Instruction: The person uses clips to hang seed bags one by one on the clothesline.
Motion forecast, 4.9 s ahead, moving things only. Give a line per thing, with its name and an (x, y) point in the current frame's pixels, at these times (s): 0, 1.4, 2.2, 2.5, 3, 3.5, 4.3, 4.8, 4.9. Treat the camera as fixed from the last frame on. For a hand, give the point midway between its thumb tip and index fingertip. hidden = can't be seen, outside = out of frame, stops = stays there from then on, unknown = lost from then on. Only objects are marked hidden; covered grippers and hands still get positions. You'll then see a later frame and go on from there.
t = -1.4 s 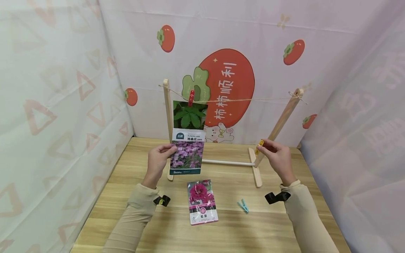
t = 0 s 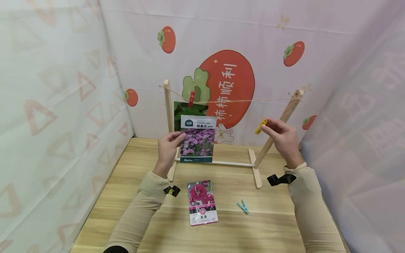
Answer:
purple flower seed packet: (197, 139) (220, 135) (226, 131) (226, 130) (227, 127) (225, 127) stops
yellow clip: (261, 126) (249, 105) (234, 94) (232, 94) (230, 100) (230, 103) stops
left hand: (185, 134) (208, 128) (214, 125) (214, 124) (215, 122) (214, 123) (207, 125) (205, 127) (205, 128)
right hand: (264, 124) (252, 101) (236, 87) (234, 86) (231, 92) (232, 94) (234, 109) (236, 117) (237, 119)

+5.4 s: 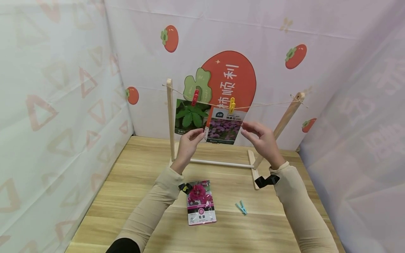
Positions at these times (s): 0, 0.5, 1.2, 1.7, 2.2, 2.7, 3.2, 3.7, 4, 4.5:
left hand: (204, 131) (202, 136) (199, 146) (197, 151) (194, 156) (194, 159) (194, 165) (195, 172) (197, 176) (200, 186)
right hand: (243, 128) (242, 137) (240, 149) (239, 157) (238, 166) (239, 173) (237, 181) (236, 191) (238, 196) (238, 204)

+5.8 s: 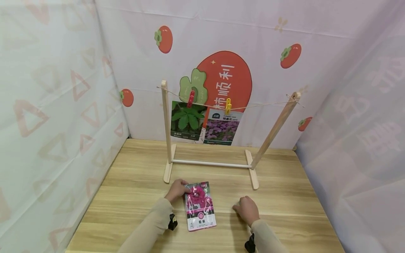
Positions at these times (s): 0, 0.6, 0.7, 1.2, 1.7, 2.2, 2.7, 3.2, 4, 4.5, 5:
magenta flower seed packet: (199, 205) (200, 202) (200, 202) (200, 200) (201, 195) (201, 190) (201, 187) (201, 184) (199, 177) (200, 174) (204, 170)
light blue clip: hidden hidden hidden hidden (241, 199) (241, 196) (242, 189) (245, 184) (248, 178) (251, 169) (255, 158)
left hand: (189, 190) (190, 188) (189, 188) (190, 185) (191, 180) (190, 177) (190, 172) (190, 169) (188, 163) (189, 158) (192, 154)
right hand: (238, 209) (237, 209) (237, 209) (237, 209) (239, 200) (239, 194) (240, 187) (243, 181) (246, 176) (249, 170) (252, 158)

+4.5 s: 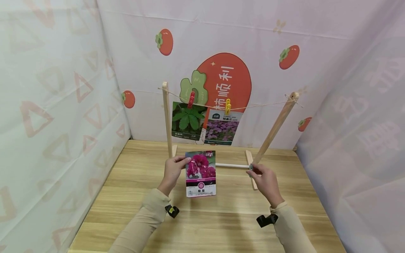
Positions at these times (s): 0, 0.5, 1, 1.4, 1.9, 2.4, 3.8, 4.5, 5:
magenta flower seed packet: (201, 174) (204, 169) (210, 164) (214, 160) (223, 154) (230, 150) (253, 140) (261, 135) (263, 132)
light blue clip: (251, 168) (254, 156) (258, 146) (260, 140) (262, 132) (265, 125) (265, 104) (263, 97) (263, 103)
left hand: (189, 158) (193, 154) (198, 148) (205, 144) (213, 139) (218, 134) (240, 124) (250, 119) (253, 117)
right hand: (249, 169) (252, 157) (257, 145) (261, 139) (264, 129) (267, 121) (268, 98) (265, 88) (264, 92)

